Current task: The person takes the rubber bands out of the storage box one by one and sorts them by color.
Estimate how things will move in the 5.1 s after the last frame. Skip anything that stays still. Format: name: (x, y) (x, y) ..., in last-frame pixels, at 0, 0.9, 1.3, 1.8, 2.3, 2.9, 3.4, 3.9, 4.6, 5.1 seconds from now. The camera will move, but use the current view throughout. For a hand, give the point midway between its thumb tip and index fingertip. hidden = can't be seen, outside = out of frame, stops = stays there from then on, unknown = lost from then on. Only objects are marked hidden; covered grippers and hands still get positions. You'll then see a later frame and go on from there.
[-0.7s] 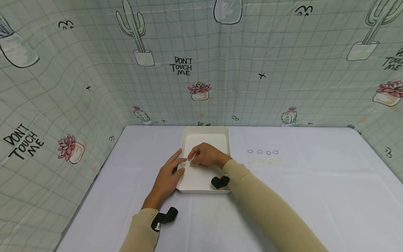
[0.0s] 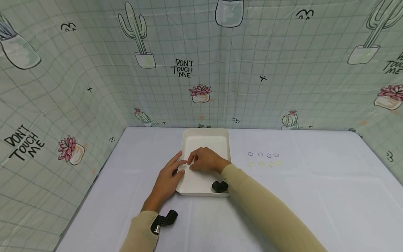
yellow rubber band: hidden (188, 169) (188, 169) (188, 169) (189, 169) (196, 157) (209, 153) (230, 153) (262, 155) (282, 157)
right hand: (192, 166) (191, 168) (191, 169) (190, 169) (191, 167) (199, 156) (211, 147) (232, 150) (263, 151) (282, 150)

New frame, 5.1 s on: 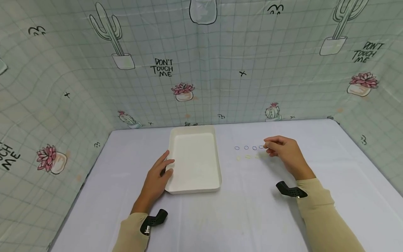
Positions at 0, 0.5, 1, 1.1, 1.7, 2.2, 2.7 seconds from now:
yellow rubber band: (265, 148) (271, 152) stops
left hand: (176, 163) (175, 163) (175, 163) (175, 163) (175, 163) (169, 160) (157, 157)
right hand: (265, 142) (272, 144) (274, 148) (273, 149) (272, 149) (271, 150) (280, 141)

